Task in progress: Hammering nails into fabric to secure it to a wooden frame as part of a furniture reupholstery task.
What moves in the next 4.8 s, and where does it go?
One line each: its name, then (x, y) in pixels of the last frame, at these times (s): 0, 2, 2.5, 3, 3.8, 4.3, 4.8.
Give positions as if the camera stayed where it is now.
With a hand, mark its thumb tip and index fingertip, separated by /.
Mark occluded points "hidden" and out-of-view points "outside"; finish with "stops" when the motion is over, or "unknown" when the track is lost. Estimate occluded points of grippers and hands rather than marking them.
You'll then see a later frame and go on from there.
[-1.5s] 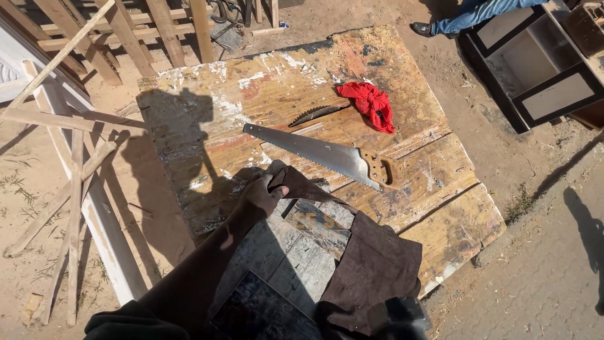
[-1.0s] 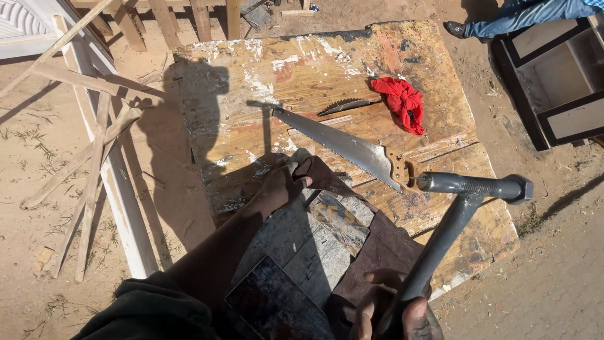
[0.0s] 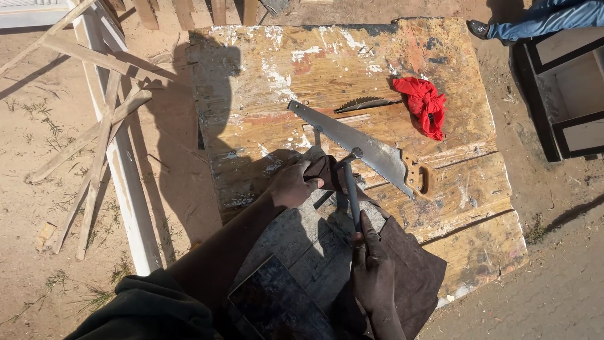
metal T-shaped bolt hammer: (353, 196) hidden hidden (419, 217) (371, 211) (353, 212) (360, 202)
dark brown upholstery fabric: (408, 260) (401, 271) (406, 273) (420, 274) (415, 266) stops

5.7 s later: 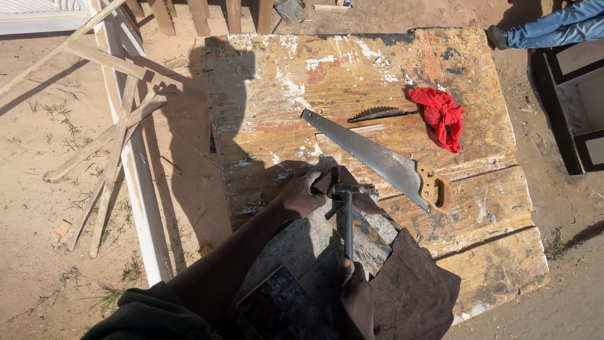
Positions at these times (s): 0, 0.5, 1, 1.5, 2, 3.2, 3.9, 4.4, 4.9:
metal T-shaped bolt hammer: (347, 223) (376, 214) (481, 230) (464, 241) stops
dark brown upholstery fabric: (411, 281) (416, 287) (416, 309) (401, 305) outside outside (452, 310) (474, 318) (463, 320)
worn gray wooden seat frame: (307, 263) (307, 263) (307, 263) (307, 263) (307, 263) (307, 263) (306, 280) (313, 298) (310, 289)
left hand: (323, 199)/(319, 177) (326, 193)/(317, 165) (405, 221)/(389, 206) (424, 228)/(419, 227) (445, 254)/(433, 253) (439, 233)/(423, 225) (418, 220)/(405, 221) (445, 247)/(440, 249) (425, 264)/(434, 258)
right hand: (356, 249)/(341, 262) (367, 270)/(363, 275) (493, 255)/(496, 275) (435, 276)/(434, 280) outside (433, 249)/(425, 244) (431, 225)/(423, 231) (459, 262)/(455, 269) (434, 268)/(424, 264)

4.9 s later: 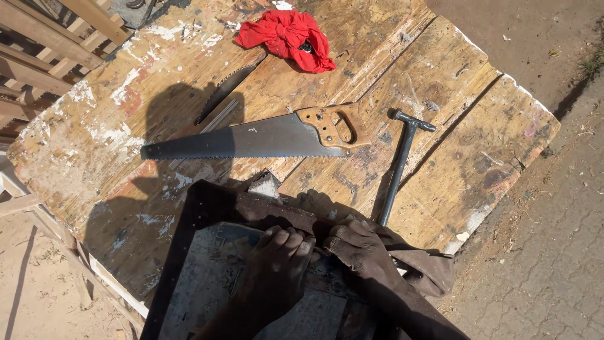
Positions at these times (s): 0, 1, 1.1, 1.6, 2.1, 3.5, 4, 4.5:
metal T-shaped bolt hammer: (398, 162) (492, 177) (509, 249) outside outside outside (338, 298) (328, 324)
dark brown upholstery fabric: (420, 268) (406, 317) stops
worn gray wooden seat frame: (274, 307) (265, 332) stops
left hand: (302, 257)/(312, 240) (328, 319)/(311, 257) (329, 331)/(314, 269) outside/(308, 285) (314, 333)/(308, 275) (311, 332)/(293, 284) (295, 295)/(292, 277) (302, 316)/(288, 286)
right hand: (327, 247)/(323, 243) (496, 247)/(462, 260) (531, 338)/outside unknown

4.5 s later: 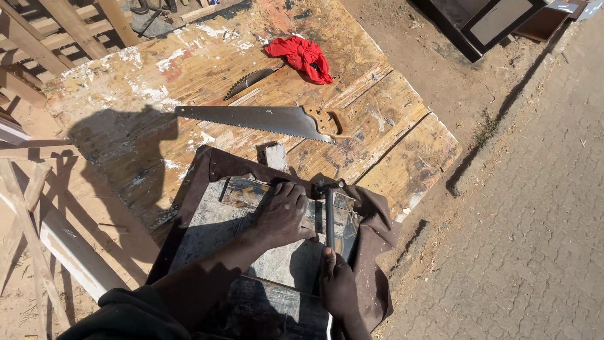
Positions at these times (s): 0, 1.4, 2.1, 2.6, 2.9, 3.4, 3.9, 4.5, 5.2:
metal T-shaped bolt hammer: (330, 219) hidden hidden hidden hidden (347, 223) (338, 227) stops
left hand: (308, 222)/(302, 196) (318, 234)/(305, 199) (315, 230)/(310, 201) (319, 231)/(309, 204) (317, 232)/(308, 205) (307, 197)/(305, 194) (303, 199)/(306, 200) (305, 201)/(307, 199) (307, 202)/(304, 202)

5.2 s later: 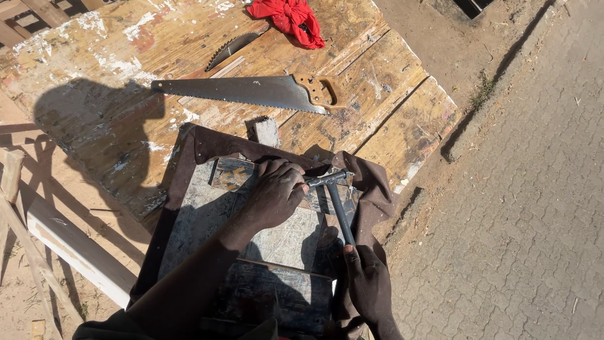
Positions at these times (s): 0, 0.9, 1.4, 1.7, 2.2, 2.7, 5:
metal T-shaped bolt hammer: (339, 210) (322, 178) (314, 181) (336, 174) (325, 178) (342, 156) hidden
left hand: (304, 187)/(300, 186) (305, 207)/(295, 189) (304, 199)/(288, 195) (307, 205)/(293, 191) (305, 204)/(294, 193) (298, 201)/(285, 200) (271, 198)/(255, 154)
right hand: (350, 245)/(345, 261) (339, 224)/(340, 193) (331, 224)/(332, 194) (332, 220)/(338, 198) (342, 207)/(345, 220) (352, 209)/(350, 219) unknown

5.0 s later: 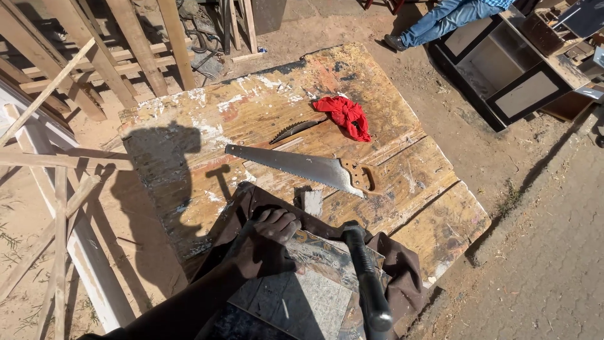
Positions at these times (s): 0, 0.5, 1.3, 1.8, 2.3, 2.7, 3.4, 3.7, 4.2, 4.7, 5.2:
metal T-shaped bolt hammer: hidden hidden (325, 247) (326, 243) (341, 256) (345, 239) (339, 244) (350, 262) (365, 265) (381, 269) (397, 273)
left hand: (306, 269)/(298, 224) (304, 274)/(307, 228) (299, 272)/(296, 225) (297, 269)/(295, 225) (304, 278)/(290, 231) (294, 270)/(286, 238) (287, 244)/(286, 220) (267, 226)/(278, 211) (274, 222)/(271, 214) (270, 220)/(269, 212) (267, 222)/(269, 214)

